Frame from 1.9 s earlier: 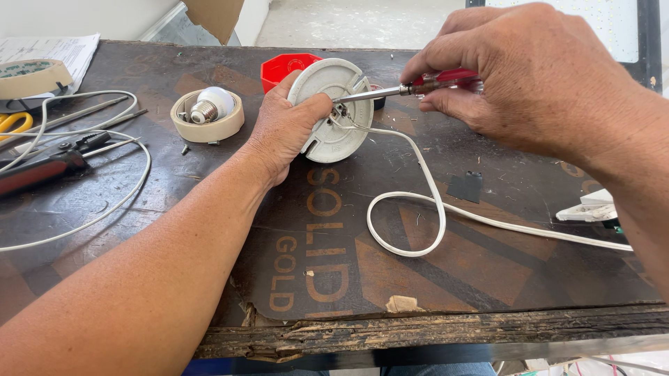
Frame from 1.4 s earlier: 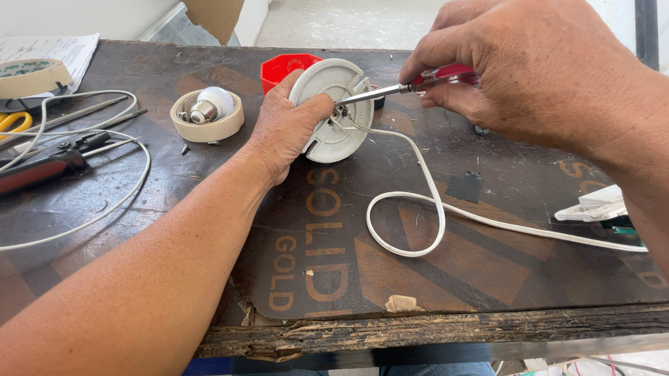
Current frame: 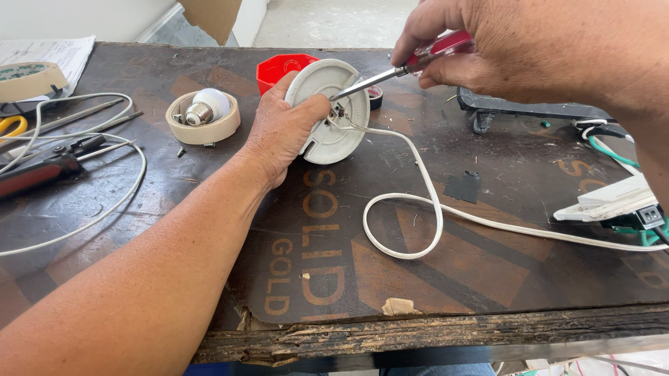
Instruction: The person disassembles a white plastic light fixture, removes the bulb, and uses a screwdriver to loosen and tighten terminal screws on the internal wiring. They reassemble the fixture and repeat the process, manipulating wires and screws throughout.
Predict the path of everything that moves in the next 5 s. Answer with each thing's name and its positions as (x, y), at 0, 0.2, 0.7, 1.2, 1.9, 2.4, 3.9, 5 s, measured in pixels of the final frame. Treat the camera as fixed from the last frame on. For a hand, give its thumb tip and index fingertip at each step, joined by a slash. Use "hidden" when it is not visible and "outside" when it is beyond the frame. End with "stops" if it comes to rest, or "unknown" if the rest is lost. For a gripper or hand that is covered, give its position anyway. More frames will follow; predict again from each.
round white plastic light socket base: (327, 111) (327, 111) (327, 112) (327, 113) (324, 111) (323, 111) (315, 106) (314, 105)
red-handled screwdriver: (408, 68) (405, 73) (390, 63) (396, 71) (411, 99) (404, 106) (388, 119) (385, 117)
left hand: (328, 107)/(330, 84) (327, 106)/(331, 84) (328, 108)/(330, 86) (329, 111)/(330, 84) (324, 108)/(324, 83) (324, 108)/(324, 82) (315, 104)/(315, 80) (315, 104)/(316, 78)
right hand: (423, 81)/(419, 63) (418, 82)/(405, 66) (401, 74)/(387, 56) (409, 88)/(402, 67) (423, 112)/(423, 84) (413, 123)/(414, 95) (389, 134)/(391, 109) (386, 125)/(415, 123)

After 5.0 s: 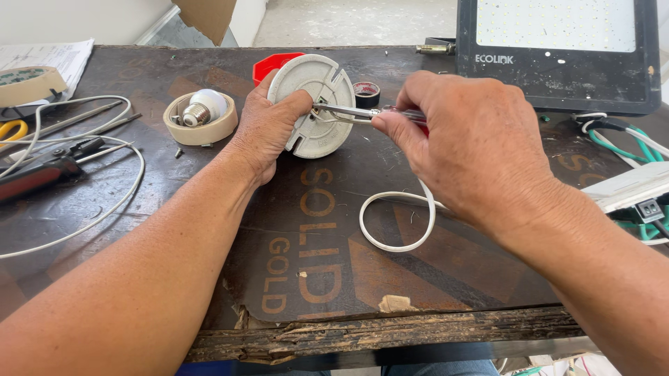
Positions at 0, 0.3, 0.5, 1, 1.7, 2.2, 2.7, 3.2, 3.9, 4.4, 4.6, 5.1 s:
red-handled screwdriver: (380, 116) (382, 120) (383, 119) (382, 127) (376, 131) (379, 126) (380, 127) (372, 134) (378, 139) (379, 123) (374, 129) (376, 129)
right hand: (382, 124)/(411, 122) (387, 141)/(411, 102) (391, 142)/(415, 122) (374, 131)/(402, 130) (388, 133)/(416, 171) (382, 137)/(407, 148) (386, 147)/(405, 132) (374, 143)/(392, 169) (381, 127)/(387, 168) (383, 142)/(402, 123) (383, 136)/(400, 153) (373, 148)/(398, 135)

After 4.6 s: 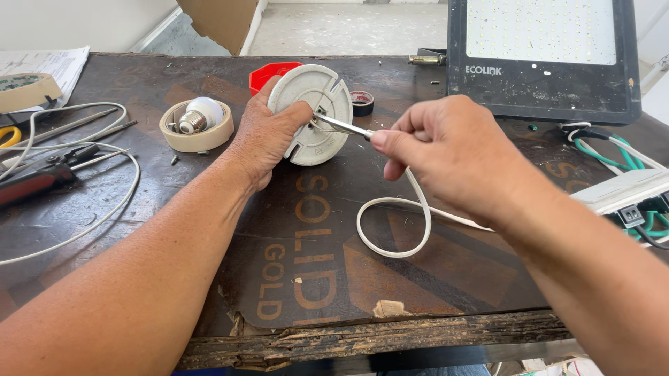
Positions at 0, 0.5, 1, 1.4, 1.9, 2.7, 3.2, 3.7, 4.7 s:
round white plastic light socket base: (310, 115) (311, 116) (318, 112) (319, 113) (311, 105) (264, 51) (326, 69) (363, 77) (361, 98)
red-handled screwdriver: (371, 136) (374, 136) (370, 142) (380, 152) (436, 120) (435, 145) stops
flat white electrical cord: (425, 207) (425, 207) (425, 207) (425, 207) (429, 199) (317, 168) (323, 184) (354, 187) (337, 228)
left hand: (310, 112)/(315, 84) (310, 114)/(314, 87) (320, 113)/(320, 93) (320, 114)/(319, 96) (290, 92)/(300, 84) (206, 29)/(257, 26) (275, 86)/(333, 85) (308, 57)/(357, 89) (329, 91)/(339, 118)
right hand: (380, 142)/(397, 159) (370, 154)/(395, 142) (367, 143)/(373, 167) (382, 137)/(369, 159) (435, 104)/(418, 136) (300, 56)/(303, 57) (346, 54)/(339, 79) (381, 54)/(384, 58) (380, 59)/(374, 71)

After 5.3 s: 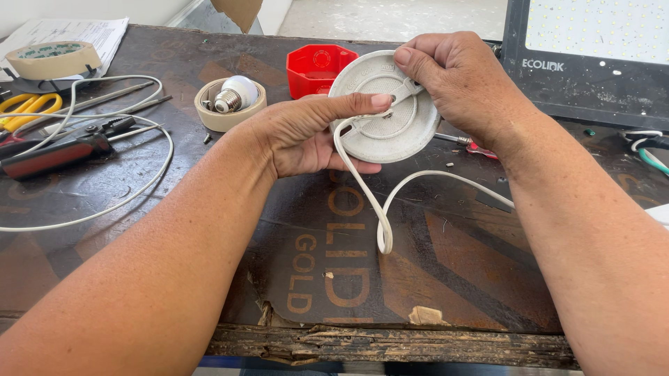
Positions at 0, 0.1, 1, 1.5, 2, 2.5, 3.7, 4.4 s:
round white plastic light socket base: (384, 107) (382, 105) (361, 73) (364, 67) (364, 69) (367, 71) (370, 75) (344, 115)
flat white electrical cord: (384, 217) (377, 234) (371, 239) (384, 206) (388, 200) (394, 193) (397, 189) (403, 183)
left hand: (378, 103)/(381, 108) (380, 118)/(385, 110) (362, 102)/(361, 81) (358, 70)/(368, 70) (351, 70)/(361, 73) (367, 83)/(369, 68) (353, 72)/(356, 46) (305, 61)/(284, 36)
right hand: (400, 57)/(388, 72) (401, 57)/(389, 71) (372, 90)/(367, 91) (381, 75)/(372, 83) (375, 74)/(370, 83) (382, 55)/(394, 44) (364, 79)/(389, 40) (389, 65)/(391, 72)

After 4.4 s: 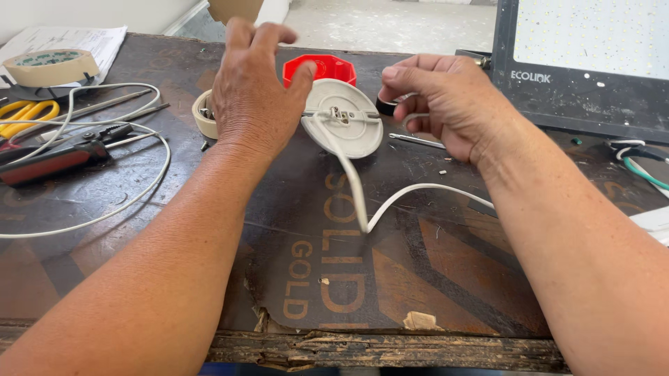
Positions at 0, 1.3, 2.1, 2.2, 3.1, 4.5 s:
left hand: (305, 73)/(285, 48) (373, 91)/(369, 91) (372, 94)/(364, 96) (371, 93)/(364, 95) (354, 57)/(361, 60) (362, 66)/(353, 83)
right hand: (387, 78)/(388, 85) (381, 94)/(392, 102) (380, 97)/(391, 105) (378, 95)/(387, 104) (378, 60)/(378, 90) (376, 65)/(377, 70)

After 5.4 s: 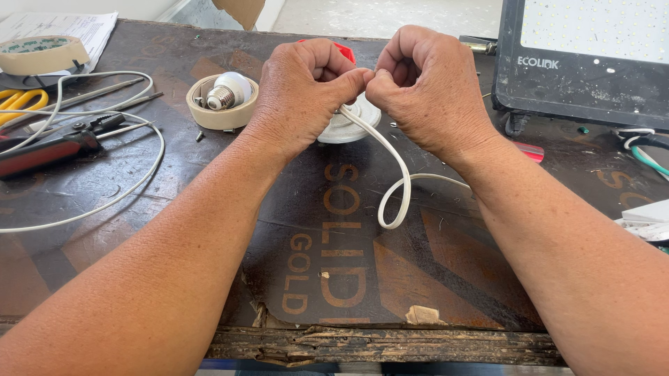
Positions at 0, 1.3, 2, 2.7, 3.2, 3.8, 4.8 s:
left hand: (368, 76)/(354, 81) (347, 35)/(343, 58) (350, 52)/(325, 73) (345, 59)/(324, 76) (344, 56)/(315, 72) (348, 54)/(332, 68) (365, 66)/(351, 65)
right hand: (377, 79)/(385, 82) (361, 48)/(358, 22) (359, 45)/(352, 50) (356, 49)/(349, 58) (358, 48)/(351, 55) (365, 49)/(354, 59) (383, 69)/(388, 69)

